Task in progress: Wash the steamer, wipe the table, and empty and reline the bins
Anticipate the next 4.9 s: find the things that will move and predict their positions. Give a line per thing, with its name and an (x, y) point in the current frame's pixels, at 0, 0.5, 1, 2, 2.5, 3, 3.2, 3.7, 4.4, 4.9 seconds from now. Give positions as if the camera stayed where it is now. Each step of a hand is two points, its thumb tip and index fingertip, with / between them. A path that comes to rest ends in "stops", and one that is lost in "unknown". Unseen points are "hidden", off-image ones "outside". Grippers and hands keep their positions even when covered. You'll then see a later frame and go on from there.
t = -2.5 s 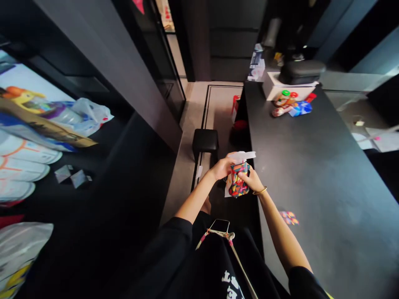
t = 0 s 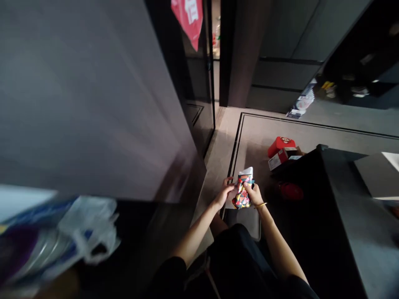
bunch of colorful wrappers and paper: (244, 188) (257, 131) (288, 115) (288, 120) (285, 122) (285, 135) (286, 140) (285, 145) stops
left hand: (233, 184)/(236, 179) (252, 130)/(251, 129) (278, 105)/(275, 112) (299, 107)/(297, 109) (303, 119)/(302, 121) (294, 128)/(295, 132) (289, 136)/(288, 140) (284, 140)/(282, 143) (285, 140)/(283, 141) (283, 137)/(283, 139)
right hand: (242, 184)/(241, 186) (266, 121)/(260, 128) unknown

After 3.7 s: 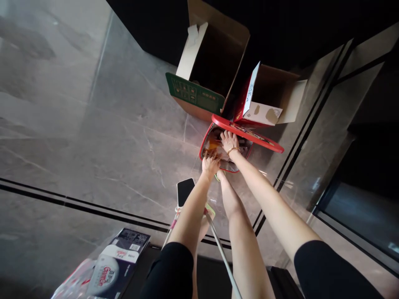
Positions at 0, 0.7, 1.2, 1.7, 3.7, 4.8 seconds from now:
bunch of colorful wrappers and paper: (219, 147) (227, 150) (229, 146) (229, 146) hidden hidden
left hand: (220, 161)/(224, 155) (221, 158)/(222, 158) (231, 168)/(234, 162) (232, 171)/(236, 166) unknown
right hand: (218, 140)/(219, 133) (231, 155)/(229, 145) unknown

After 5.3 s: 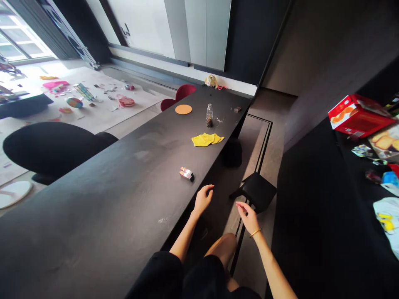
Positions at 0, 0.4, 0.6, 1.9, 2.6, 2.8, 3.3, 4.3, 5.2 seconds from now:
yellow cloth: (207, 140) (207, 140) (207, 140) (207, 125) (210, 119) (210, 119) (206, 118) (195, 119) (205, 115)
small dark red box: (237, 109) (237, 109) (237, 109) (237, 109) (235, 104) (230, 104) (218, 110) stops
round cork mat: (183, 109) (183, 109) (183, 109) (183, 109) (183, 109) (183, 109) (183, 109) hidden (214, 105)
left hand: (211, 190)/(214, 185) (209, 158)/(208, 154) (212, 144)/(207, 142) (215, 125)/(204, 123) (217, 120)/(205, 117) (217, 120)/(205, 117) (199, 116)/(198, 118) (196, 119)/(192, 118) (200, 112)/(202, 113)
right hand: (239, 206)/(236, 202) (232, 154)/(232, 153) (222, 130)/(225, 128) (205, 118)/(204, 112) (232, 108)/(233, 103) (228, 108)/(228, 103) (221, 113)/(216, 110) unknown

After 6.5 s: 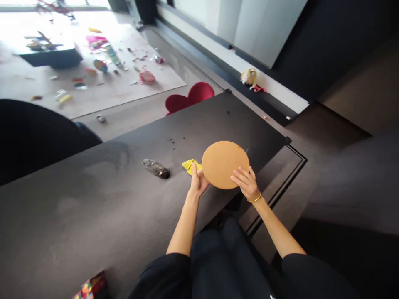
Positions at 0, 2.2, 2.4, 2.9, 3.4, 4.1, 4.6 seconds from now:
yellow cloth: (191, 167) (204, 176) (220, 184) hidden hidden hidden hidden
round cork mat: (225, 164) (254, 196) (309, 232) outside hidden hidden hidden
left hand: (198, 163)/(210, 163) (227, 176)/(221, 169) (294, 219)/(287, 211) outside unknown
right hand: (241, 180)/(233, 178) (256, 213)/(258, 208) (311, 254)/(308, 245) unknown

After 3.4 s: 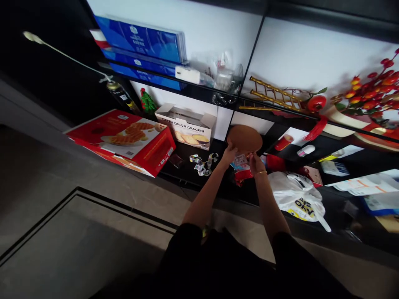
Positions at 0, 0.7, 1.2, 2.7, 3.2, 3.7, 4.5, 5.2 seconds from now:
small dark glossy box: hidden (233, 185) (232, 190) (244, 199) (329, 261) (369, 220) (370, 199) (349, 194)
right hand: (252, 151)/(254, 153) (234, 189)/(236, 182) (231, 196)/(231, 185) (245, 198)/(242, 195) (323, 259)/(316, 252) (348, 216)/(353, 222) (349, 201)/(349, 197) (338, 201)/(333, 191)

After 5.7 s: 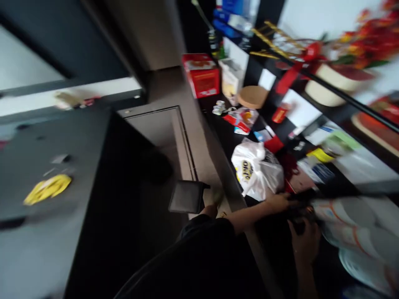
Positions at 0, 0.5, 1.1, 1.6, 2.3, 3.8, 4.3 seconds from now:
small dark glossy box: (302, 213) hidden hidden hidden (294, 235) hidden hidden
left hand: (290, 208)/(299, 204) (236, 200)/(241, 203) outside (33, 273)/(36, 273) (219, 265)/(230, 249) (34, 215)/(41, 213) (60, 180)/(45, 188)

